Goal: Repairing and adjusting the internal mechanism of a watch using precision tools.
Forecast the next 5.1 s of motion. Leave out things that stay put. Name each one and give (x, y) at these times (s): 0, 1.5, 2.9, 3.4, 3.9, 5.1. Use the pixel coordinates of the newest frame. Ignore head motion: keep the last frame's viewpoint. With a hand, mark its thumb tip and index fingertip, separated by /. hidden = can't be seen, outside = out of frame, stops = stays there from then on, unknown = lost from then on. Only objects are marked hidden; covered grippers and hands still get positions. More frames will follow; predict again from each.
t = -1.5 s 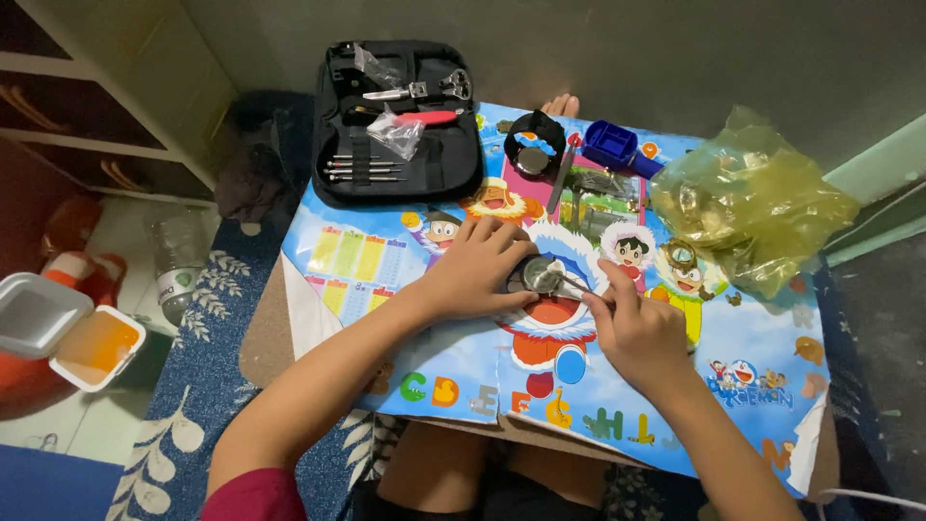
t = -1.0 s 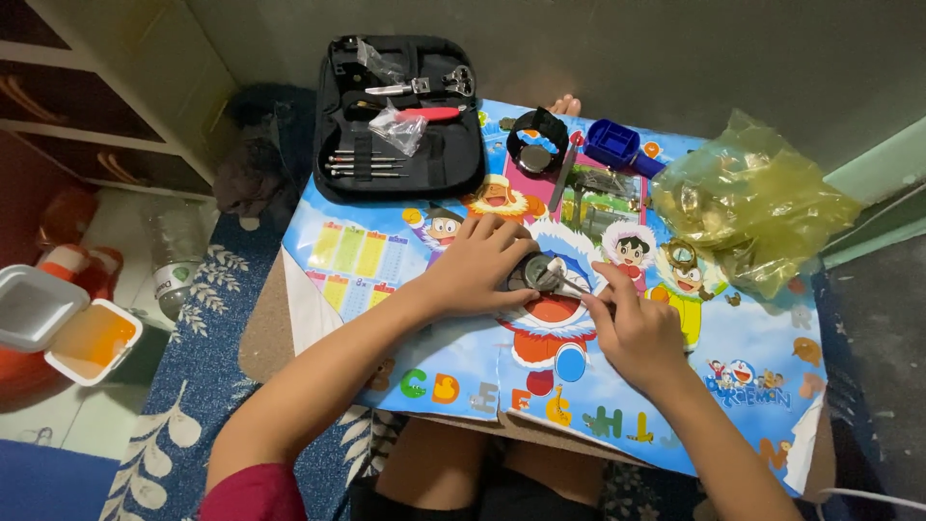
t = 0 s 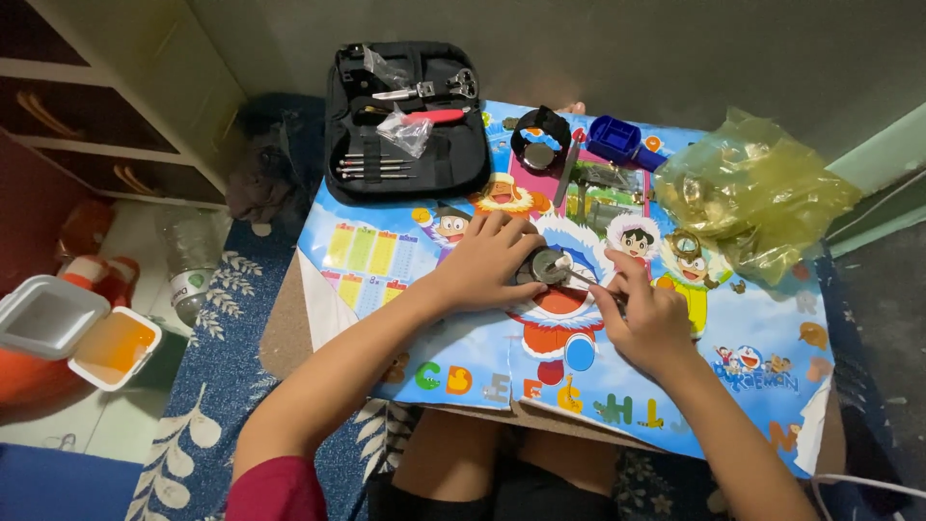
right hand: (594, 287)/(609, 253) (593, 287)/(590, 280) (594, 287)/(590, 273) (596, 290)/(592, 276) (594, 290)/(590, 274) (593, 289)/(588, 283)

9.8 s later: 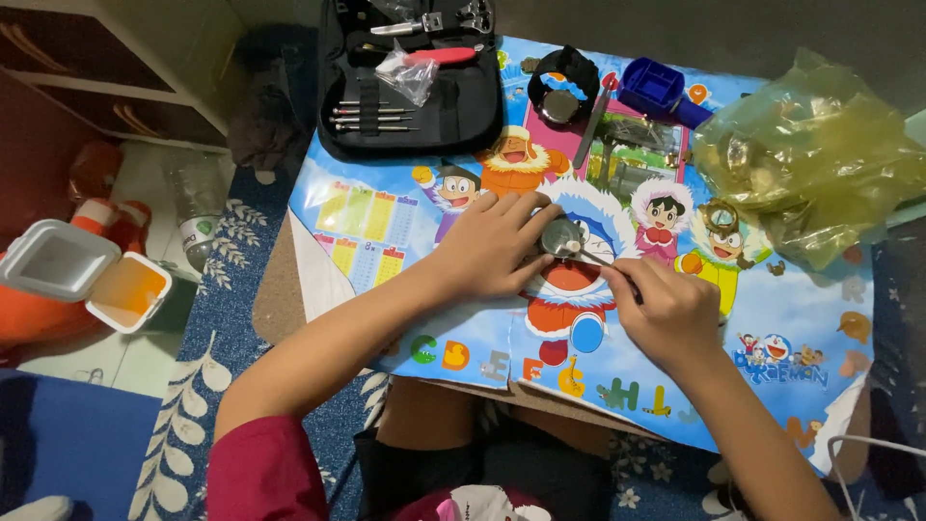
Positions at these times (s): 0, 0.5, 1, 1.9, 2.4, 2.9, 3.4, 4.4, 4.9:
right hand: (607, 268)/(616, 268) (612, 263)/(618, 264) (612, 267)/(619, 264) (617, 267)/(620, 259) (617, 268)/(626, 255) (617, 266)/(630, 249) (615, 265)/(628, 245) (620, 271)/(627, 255) (625, 265)/(635, 247)

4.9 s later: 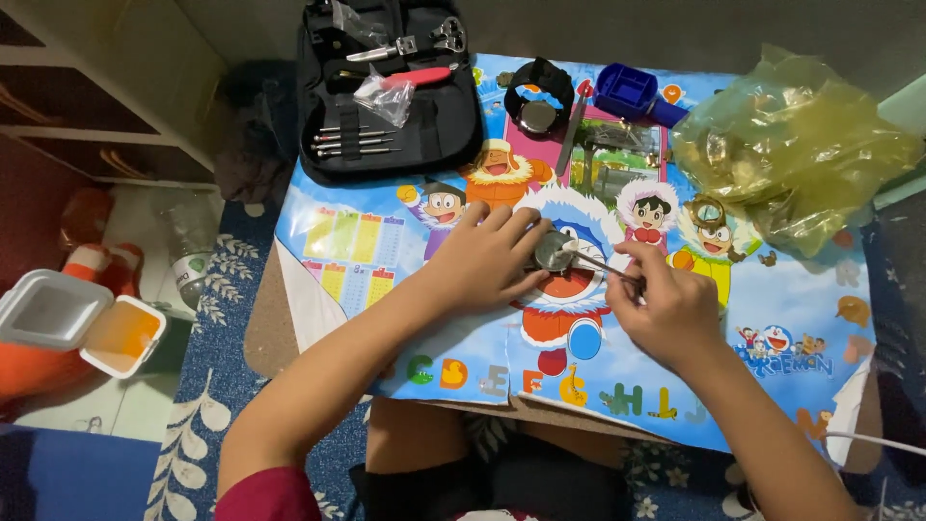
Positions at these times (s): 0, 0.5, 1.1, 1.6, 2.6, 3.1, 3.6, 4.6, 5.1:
left hand: (546, 272)/(543, 224) (545, 274)/(545, 221) (549, 270)/(544, 218) (543, 270)/(542, 220) (545, 275)/(546, 221) (547, 276)/(547, 225) (547, 276)/(545, 225) (468, 201)/(483, 196) (478, 246)/(502, 224)
right hand: (614, 270)/(622, 251) (611, 271)/(616, 252) (609, 265)/(620, 267) (609, 265)/(617, 266) (619, 271)/(623, 272) (615, 267)/(616, 271) (618, 269)/(625, 255) (616, 270)/(631, 230) (629, 263)/(646, 212)

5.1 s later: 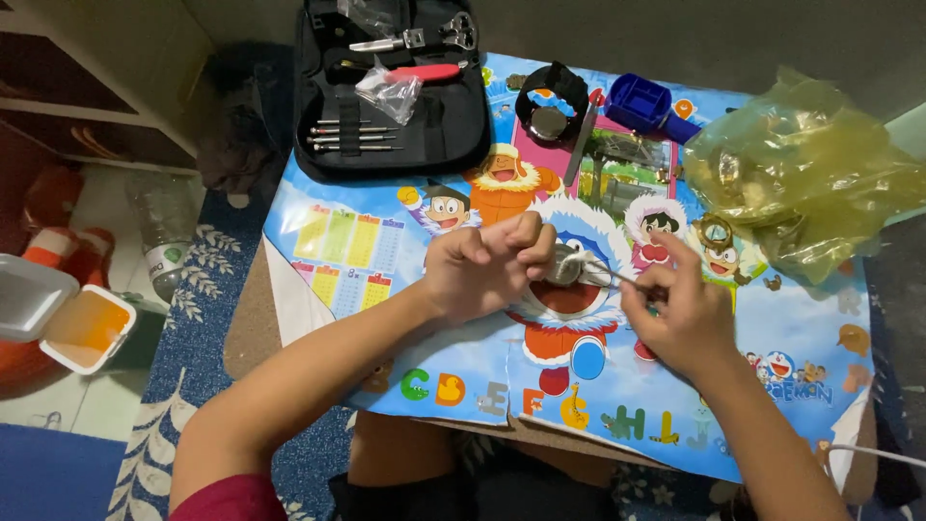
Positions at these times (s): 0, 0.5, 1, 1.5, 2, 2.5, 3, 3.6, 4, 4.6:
left hand: (478, 261)/(504, 238) (465, 274)/(504, 240) (573, 296)/(572, 246) (572, 268)/(578, 251) (576, 264)/(580, 250) (574, 268)/(579, 252) (568, 285)/(584, 227) (568, 286)/(553, 233) (548, 243)/(543, 250) (562, 261)/(552, 264)
right hand: (630, 283)/(652, 232) (627, 284)/(654, 235) (617, 284)/(616, 274) (764, 294)/(749, 285) (753, 324)/(745, 305) (636, 289)/(640, 271) (619, 278)/(617, 281) (623, 274)/(627, 282) (618, 279)/(623, 285) (616, 281)/(626, 284)

